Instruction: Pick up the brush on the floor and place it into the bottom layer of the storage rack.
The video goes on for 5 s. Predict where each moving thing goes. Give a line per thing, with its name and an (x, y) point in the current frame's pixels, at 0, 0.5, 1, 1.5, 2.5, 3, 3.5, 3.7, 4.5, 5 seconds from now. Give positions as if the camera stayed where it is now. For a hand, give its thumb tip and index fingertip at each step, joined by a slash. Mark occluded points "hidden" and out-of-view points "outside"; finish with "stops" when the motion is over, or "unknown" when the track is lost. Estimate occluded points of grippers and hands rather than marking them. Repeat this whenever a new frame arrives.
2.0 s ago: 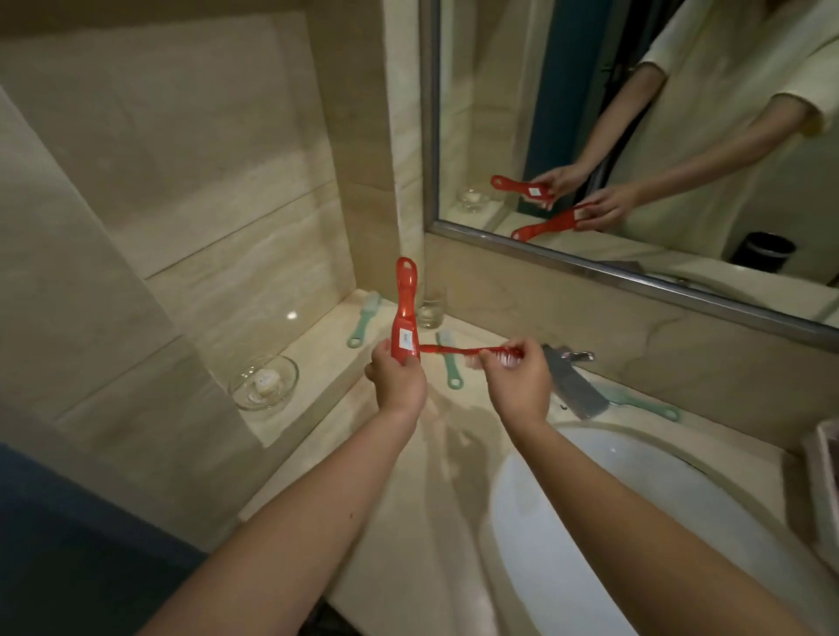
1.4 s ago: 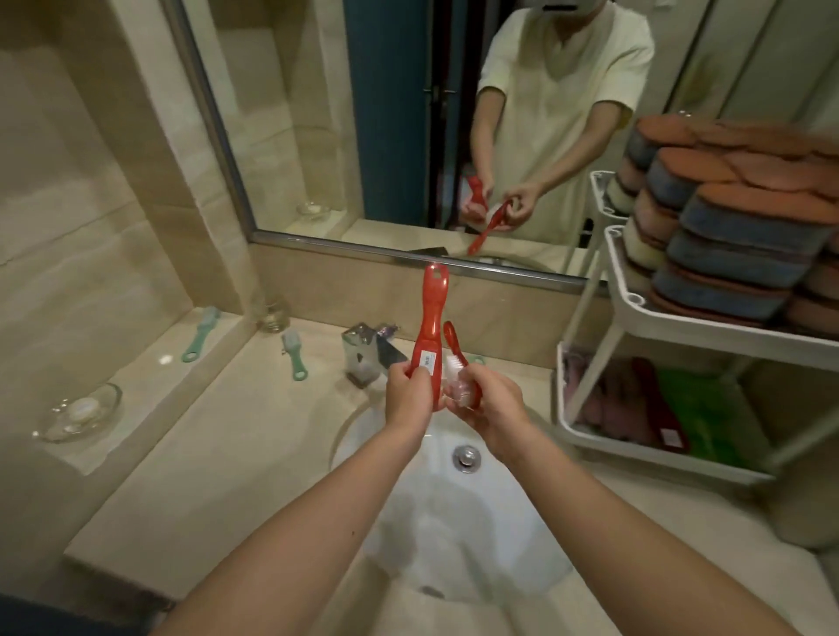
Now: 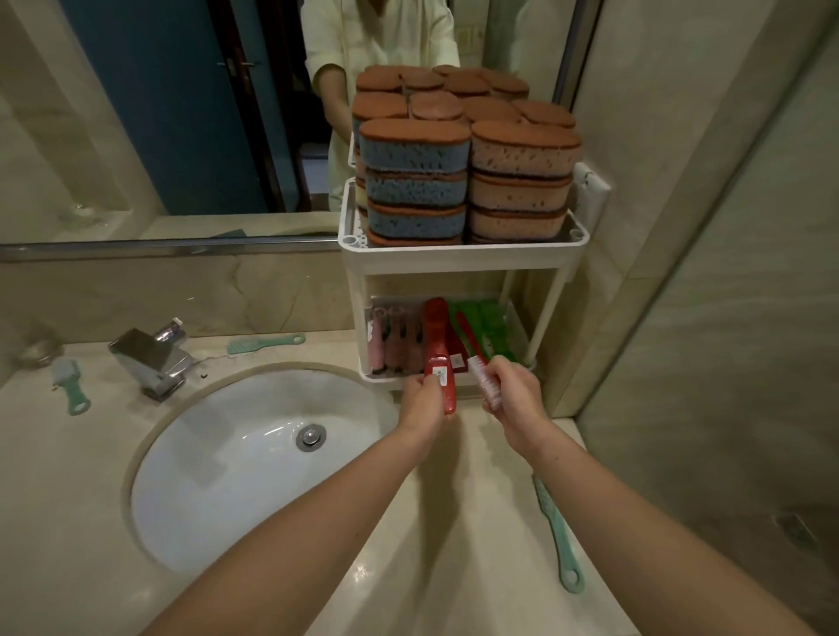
red brush with white label: (439, 354) (469, 330) stops
red brush with white label: (478, 361) (499, 315) (490, 324) (493, 323) (492, 326) (494, 327) (493, 326) (494, 328) (494, 330) (494, 337)
left hand: (430, 379)/(433, 379) (470, 336)/(469, 332) (469, 336)/(461, 330) (479, 340)/(479, 341) (470, 337)/(468, 331) (483, 356)/(485, 336) (482, 354)/(484, 335) (475, 361)/(482, 340) (480, 364)/(488, 348) (475, 388)/(493, 377)
right hand: (486, 370)/(482, 372) (488, 329)/(493, 324) (487, 337)/(485, 333) (496, 339)/(489, 327) (491, 341)/(483, 332) (481, 343)/(481, 337) (479, 353)/(483, 334) (488, 359)/(485, 348) (483, 363)/(491, 344) (507, 393)/(500, 367)

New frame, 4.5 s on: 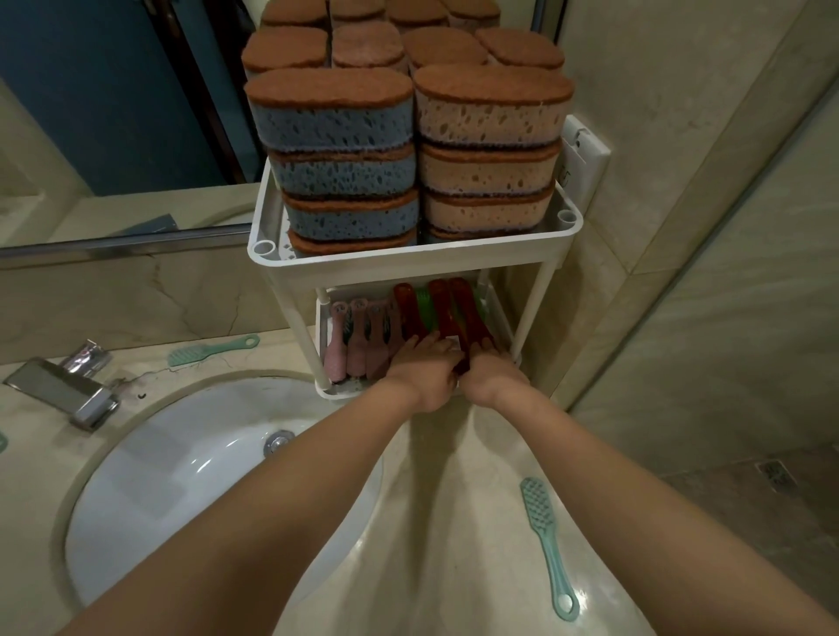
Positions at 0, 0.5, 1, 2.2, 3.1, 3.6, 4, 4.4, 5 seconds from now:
mint green brush: (548, 545) (548, 545) (542, 522) (443, 523) (160, 451) (181, 404) (188, 396) (190, 401) (172, 404)
mint green brush: (212, 349) (212, 349) (212, 349) (212, 349) (212, 349) (208, 349) (218, 356) (226, 366) (228, 381)
left hand: (455, 368)/(465, 346) (449, 404)/(469, 388) (492, 513)/(504, 495) (426, 491)/(439, 490) (145, 418)/(160, 426) (169, 379)/(184, 384) (179, 377)/(189, 381) (182, 383)/(193, 385) (166, 386)/(175, 390)
right hand: (460, 366)/(469, 339) (486, 407)/(479, 374) (526, 529)/(545, 481) (445, 517)/(436, 529) (187, 413)/(181, 423) (209, 349)/(205, 338) (225, 350)/(213, 344) (233, 365)/(227, 353) (230, 393)/(219, 390)

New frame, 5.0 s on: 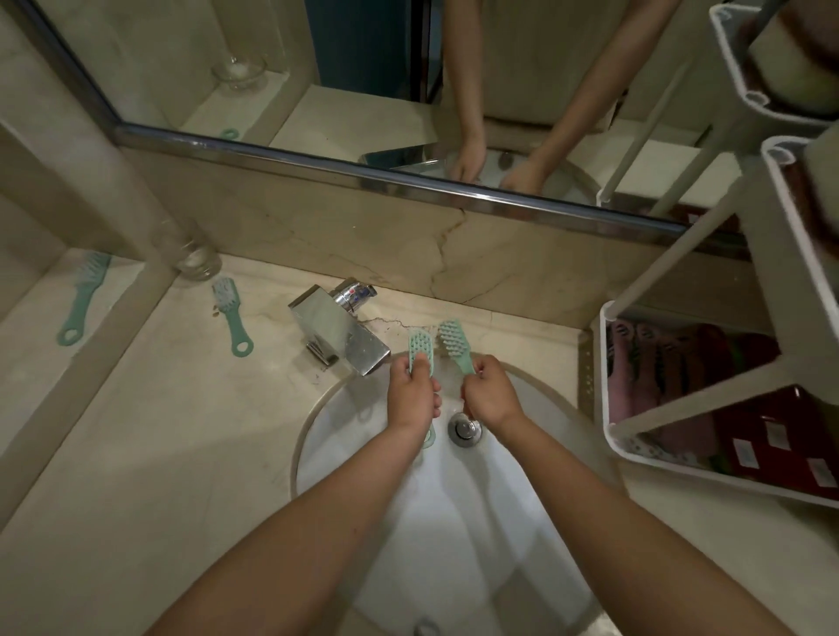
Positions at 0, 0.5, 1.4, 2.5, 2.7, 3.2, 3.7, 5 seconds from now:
mint green brush: (422, 378) (470, 414) (701, 529) (651, 358) (634, 354) (633, 344) (624, 367) (624, 367)
mint green brush: (465, 363) (520, 405) (758, 515) (672, 382) (652, 377) (650, 357) (650, 365) (650, 365)
left hand: (419, 355)/(426, 363) (468, 393)/(474, 416) (722, 521)/(732, 540) (682, 375)/(637, 340) (672, 371)/(630, 344) (672, 375)/(638, 345) (680, 476)/(703, 437) (212, 438)/(224, 412)
right hand: (472, 381)/(464, 376) (529, 427)/(524, 438) (804, 576)/(783, 579) (710, 405)/(699, 387) (688, 392)/(675, 380) (684, 391)/(675, 393) (725, 471)/(711, 464) (278, 417)/(261, 413)

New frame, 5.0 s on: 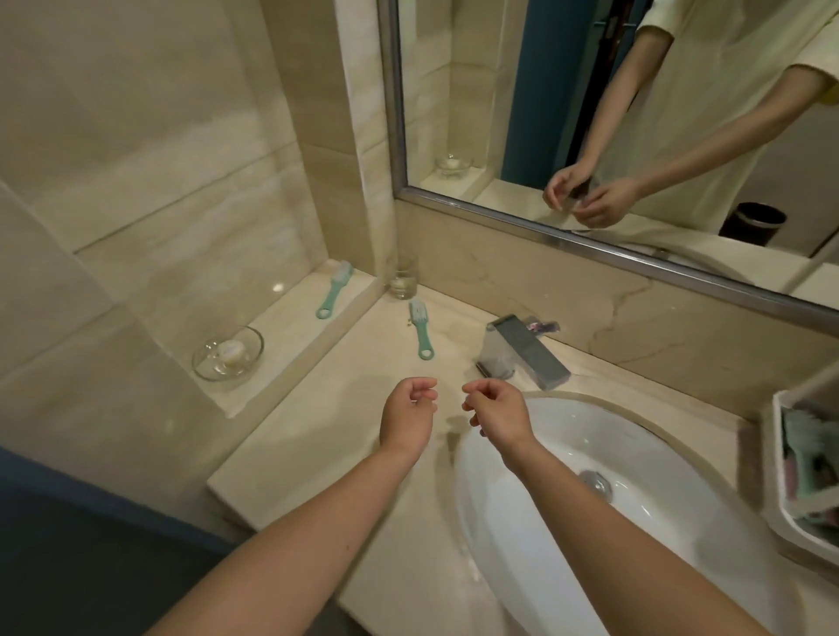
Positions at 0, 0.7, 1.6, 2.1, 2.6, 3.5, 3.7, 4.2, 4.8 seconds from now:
mint green brush: (421, 329) (420, 325) (420, 334) (364, 315) (383, 316) (439, 369) (468, 394) (642, 472) outside
mint green brush: (334, 291) (334, 291) (334, 291) (334, 291) (339, 299) (421, 377) (450, 394) (585, 456) (822, 581)
left hand: (421, 402)/(437, 384) (412, 332)/(406, 324) (397, 331)/(406, 334) (346, 300)/(355, 295) (330, 328)/(340, 294) (412, 378)/(419, 378) (441, 399)/(454, 413) (587, 468)/(604, 487) (820, 609)/outside
right hand: (475, 399)/(463, 392) (430, 332)/(429, 332) (410, 340)/(409, 349) (363, 321)/(369, 306) (382, 320)/(388, 310) (442, 388)/(432, 375) (476, 413)/(459, 403) (656, 500)/(655, 510) outside

